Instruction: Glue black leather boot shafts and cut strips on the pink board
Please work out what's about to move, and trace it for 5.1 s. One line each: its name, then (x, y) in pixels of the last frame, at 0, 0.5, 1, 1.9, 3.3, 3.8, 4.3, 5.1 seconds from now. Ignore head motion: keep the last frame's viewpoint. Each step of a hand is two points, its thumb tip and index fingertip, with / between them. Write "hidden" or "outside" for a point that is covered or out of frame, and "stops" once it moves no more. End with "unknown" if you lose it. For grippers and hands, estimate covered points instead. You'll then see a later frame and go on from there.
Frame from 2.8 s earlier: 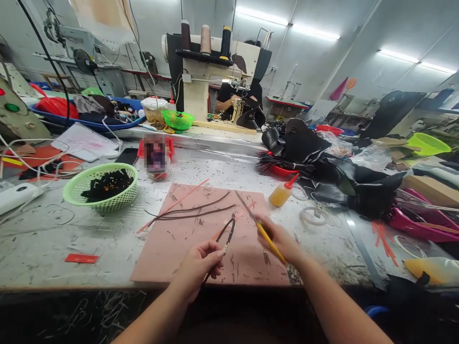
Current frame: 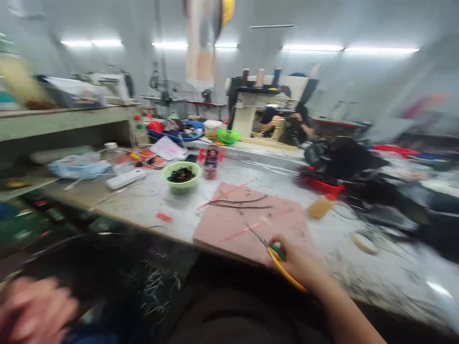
scissors with yellow and green handles: (273, 252) (289, 238) stops
roll of beige tape: (364, 242) (337, 227) (315, 214) (258, 241) (258, 251) (265, 267) (233, 247) (227, 264)
thin black leather strip: hidden hidden hidden (214, 242) (214, 250) (207, 257) (201, 262) (192, 263)
right hand: (267, 261)/(264, 245) (336, 214)/(339, 212) (323, 207)/(319, 209) (283, 229)/(236, 222) (251, 246)/(245, 224) (232, 258)/(229, 259) (205, 249)/(207, 252) (195, 268)/(197, 259)

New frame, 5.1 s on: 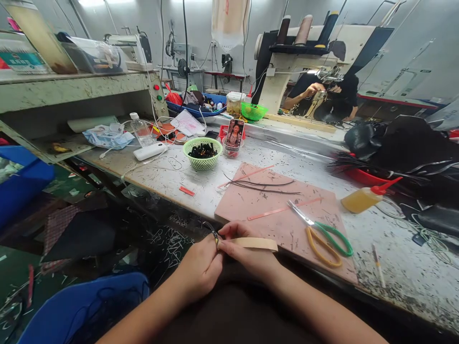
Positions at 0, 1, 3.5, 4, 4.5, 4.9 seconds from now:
scissors with yellow and green handles: (319, 233) (319, 233) (314, 232) (314, 233) (310, 234) (306, 235)
thin black leather strip: (216, 237) (227, 233) (162, 205) (155, 204) (175, 195) (178, 206)
left hand: (223, 250)/(230, 253) (226, 248)/(213, 245) (161, 214)/(162, 214) (158, 201)/(156, 202) (178, 199)/(177, 200) (177, 220)/(179, 222)
right hand: (220, 243)/(221, 234) (224, 245)/(228, 250) (321, 245)/(317, 237) (321, 243)/(316, 226) unknown

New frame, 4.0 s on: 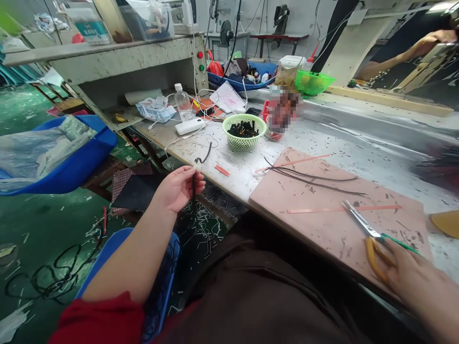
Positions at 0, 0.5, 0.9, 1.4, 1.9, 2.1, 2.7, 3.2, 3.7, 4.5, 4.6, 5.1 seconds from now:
scissors with yellow and green handles: (379, 241) (373, 240) (368, 240) (258, 277) (228, 271) (219, 270) (325, 217) (418, 197) (423, 199) (428, 190) (425, 189) (408, 187)
thin black leather strip: (194, 174) (218, 167) (221, 179) (208, 208) (196, 216) (187, 222) (281, 220) (324, 208) (325, 211) (325, 200) stops
left hand: (197, 171)/(196, 172) (221, 172)/(220, 172) (220, 193)/(221, 195) (208, 219)/(206, 226) (195, 226)/(193, 231) (188, 231)/(186, 236) (280, 227)/(274, 221) (276, 219)/(271, 222) (277, 221)/(275, 223) (291, 204)/(282, 208) (290, 203)/(282, 208) (295, 204)/(285, 209)

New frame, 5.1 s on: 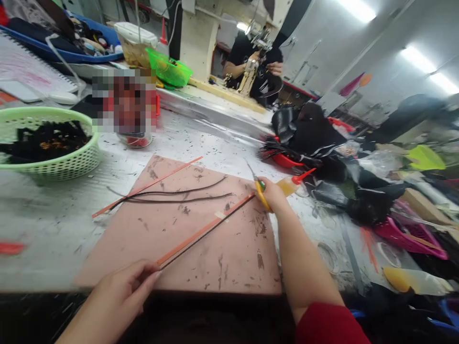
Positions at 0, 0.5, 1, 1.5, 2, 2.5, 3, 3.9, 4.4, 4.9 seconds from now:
thin black leather strip: (208, 232) (215, 234) (216, 234) (217, 230) (217, 231) (217, 232) (218, 231) (217, 232) stops
left hand: (165, 272)/(162, 276) (155, 287)/(156, 290) (153, 286)/(154, 289) (151, 282)/(157, 284) (152, 278)/(150, 291) (158, 277)/(152, 288) (159, 278)/(150, 289) (159, 281)/(153, 286) (158, 285)/(154, 285) (152, 292)/(155, 281)

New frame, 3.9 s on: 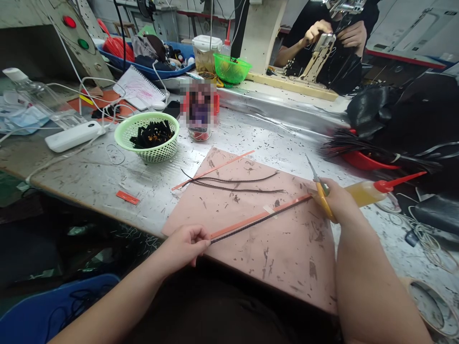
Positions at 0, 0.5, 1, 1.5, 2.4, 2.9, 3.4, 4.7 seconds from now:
scissors with yellow and green handles: (321, 191) (320, 192) (317, 191) (259, 335) (244, 328) (239, 326) (240, 319) (317, 275)
roll of beige tape: (427, 305) (427, 305) (427, 305) (427, 305) (427, 305) (427, 305) (427, 305) (419, 286)
thin black leather strip: (260, 220) (260, 221) (257, 218) (243, 222) (246, 223) (245, 226) (250, 223) (262, 216)
left hand: (211, 243)/(207, 246) (210, 246)/(207, 246) (207, 248)/(208, 243) (203, 266)/(191, 258) (197, 277)/(196, 274) (199, 275)/(199, 271) (204, 264)/(202, 267) (219, 334)/(213, 312)
right hand: (311, 193)/(315, 181) (311, 193)/(316, 181) (313, 192)/(318, 181) outside/(238, 314) outside/(227, 315) outside/(221, 315) (218, 335)/(221, 308) (423, 279)/(394, 263)

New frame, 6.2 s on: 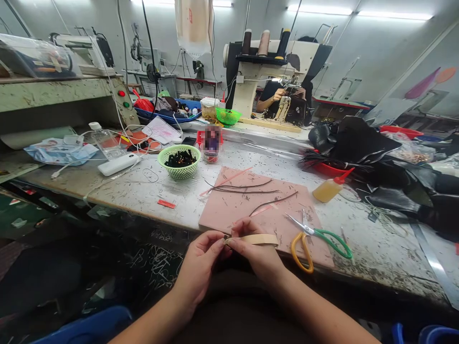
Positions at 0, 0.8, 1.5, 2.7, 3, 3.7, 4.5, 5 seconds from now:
scissors with yellow and green handles: (313, 238) (313, 238) (313, 238) (313, 238) (313, 238) (312, 238) (307, 239) (220, 277)
roll of beige tape: (258, 240) (258, 242) (259, 238) hidden hidden (389, 264) stops
long black leather cord: (226, 241) (225, 246) (228, 245) (231, 245) (231, 238) (223, 239) (200, 244) (185, 250)
left hand: (230, 240)/(227, 239) (228, 246)/(216, 244) (234, 247)/(231, 256) (238, 250)/(234, 255) (237, 240)/(233, 243) (226, 241)/(220, 242) (203, 245)/(199, 250) (188, 250)/(184, 255)
right hand: (229, 242)/(236, 232) (227, 247)/(222, 244) (231, 244)/(228, 245) (317, 217)/(310, 225) unknown

